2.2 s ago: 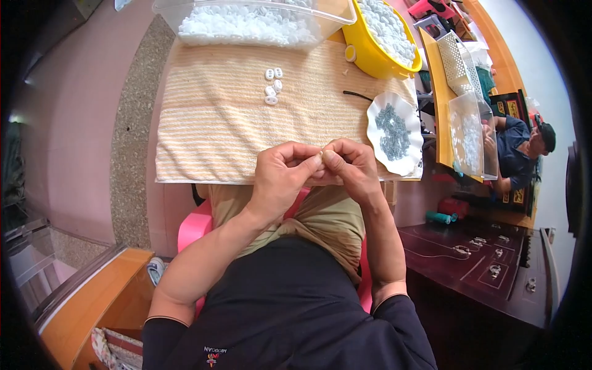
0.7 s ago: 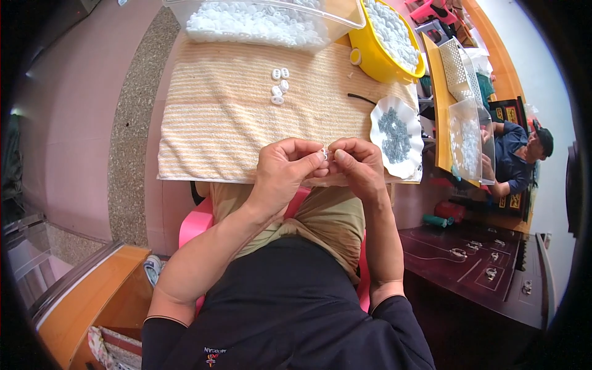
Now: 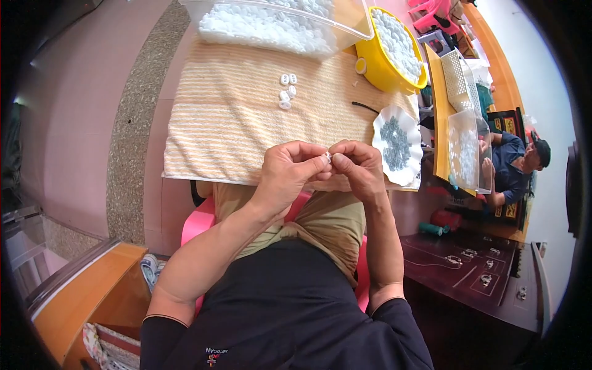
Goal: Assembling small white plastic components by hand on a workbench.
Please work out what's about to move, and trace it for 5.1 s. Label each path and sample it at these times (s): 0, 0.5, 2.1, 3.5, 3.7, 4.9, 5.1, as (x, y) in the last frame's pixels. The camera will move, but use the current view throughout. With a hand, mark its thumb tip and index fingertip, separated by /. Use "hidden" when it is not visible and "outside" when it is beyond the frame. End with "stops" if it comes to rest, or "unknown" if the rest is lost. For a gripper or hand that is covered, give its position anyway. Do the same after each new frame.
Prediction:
small white plastic plunger insert: (327, 157) (319, 145) hidden hidden (316, 145) (317, 151) (317, 152)
white oval plastic cord-lock housing: (292, 79) (292, 79) (319, 125) (330, 130) (331, 135) (328, 147) (329, 147)
left hand: (325, 158)/(326, 153) (316, 146)/(317, 141) unknown
right hand: (336, 155)/(332, 153) (334, 111)/(331, 110) (322, 129)/(322, 120) (331, 139)/(330, 123) (330, 143)/(327, 129) (329, 156)/(322, 139) (330, 156)/(323, 139)

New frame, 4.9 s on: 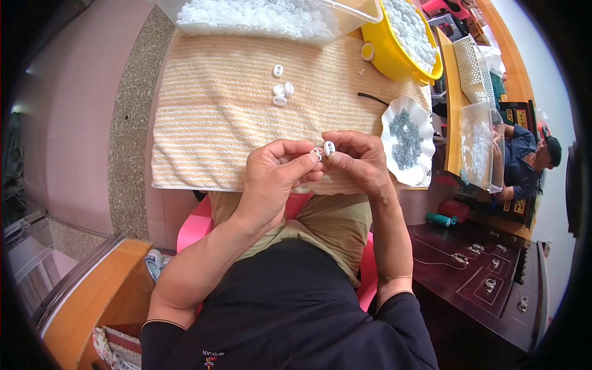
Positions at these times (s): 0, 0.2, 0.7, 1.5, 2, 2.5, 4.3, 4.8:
small white plastic plunger insert: (316, 154) (316, 154) (317, 155) (317, 156) hidden hidden (327, 159) (329, 167)
white oval plastic cord-lock housing: (329, 148) (330, 148) (329, 150) (329, 152) (329, 151) (327, 152) (334, 159) (335, 167)
right hand: (331, 157)/(324, 137) (332, 157)/(324, 137) (332, 160)/(323, 139) (332, 160)/(323, 140) (331, 160)/(322, 140) (330, 160)/(323, 139) (341, 169)/(330, 147) (340, 181)/(327, 157)

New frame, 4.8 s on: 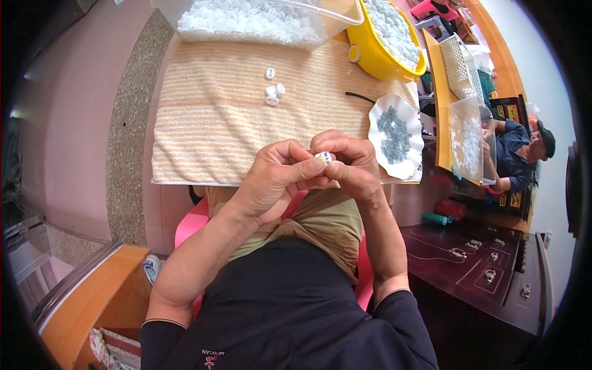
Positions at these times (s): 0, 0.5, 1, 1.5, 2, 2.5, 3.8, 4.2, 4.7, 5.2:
white oval plastic cord-lock housing: (325, 158) (328, 153) (418, 51) hidden hidden hidden hidden hidden hidden hidden
white oval plastic cord-lock housing: (270, 73) (270, 73) (270, 73) (270, 73) (271, 76) (291, 92) (300, 109) stops
white oval plastic cord-lock housing: (280, 90) (280, 90) (280, 90) (280, 90) (281, 91) (281, 92) (294, 100) stops
left hand: (317, 160)/(313, 162) (316, 154)/(315, 156) (317, 152)/(319, 148) (315, 150)/(317, 147) (312, 145)/(314, 144) (311, 146)/(313, 145) (311, 150)/(311, 146) (321, 165)/(320, 153) stops
right hand: (330, 171)/(317, 150) (327, 161)/(325, 148) (419, 55)/(424, 46) (315, 76)/(313, 69) (277, 78)/(279, 71) (292, 99)/(290, 85) (322, 158)/(317, 145) (330, 165)/(322, 151) (347, 161)/(348, 147) (393, 146)/(394, 134)

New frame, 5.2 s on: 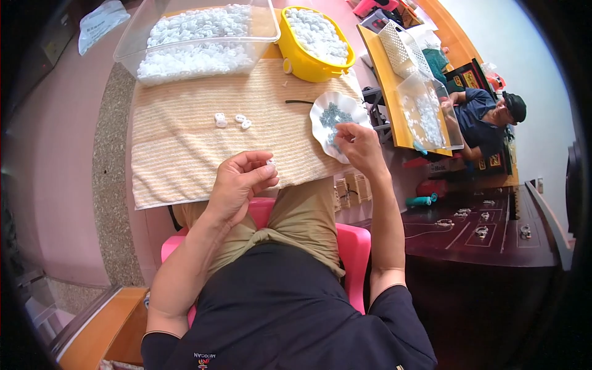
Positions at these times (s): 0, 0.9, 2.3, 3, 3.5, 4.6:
right hand: (341, 137)/(339, 126) (336, 134)/(332, 129) (282, 161)/(278, 153) (281, 157)/(276, 155) (279, 157)/(275, 157) (275, 160)/(271, 162)

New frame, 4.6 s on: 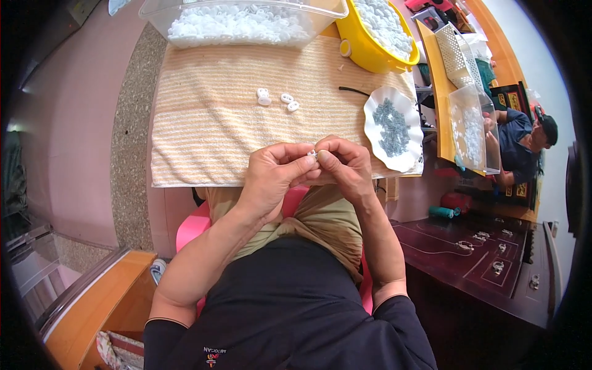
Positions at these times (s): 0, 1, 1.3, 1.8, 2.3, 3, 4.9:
small white plastic plunger insert: (313, 155) (316, 155) (315, 153) (313, 151) (312, 151) (304, 140) (299, 137)
white oval plastic cord-lock housing: (293, 105) (293, 105) (293, 105) (293, 105) (293, 105) (294, 106) (309, 115)
right hand: (321, 153)/(316, 154) (327, 152)/(319, 150) (328, 152)/(322, 145) (322, 157)/(319, 147) (322, 157)/(319, 147) (303, 111)/(303, 100) (314, 120)/(312, 108)

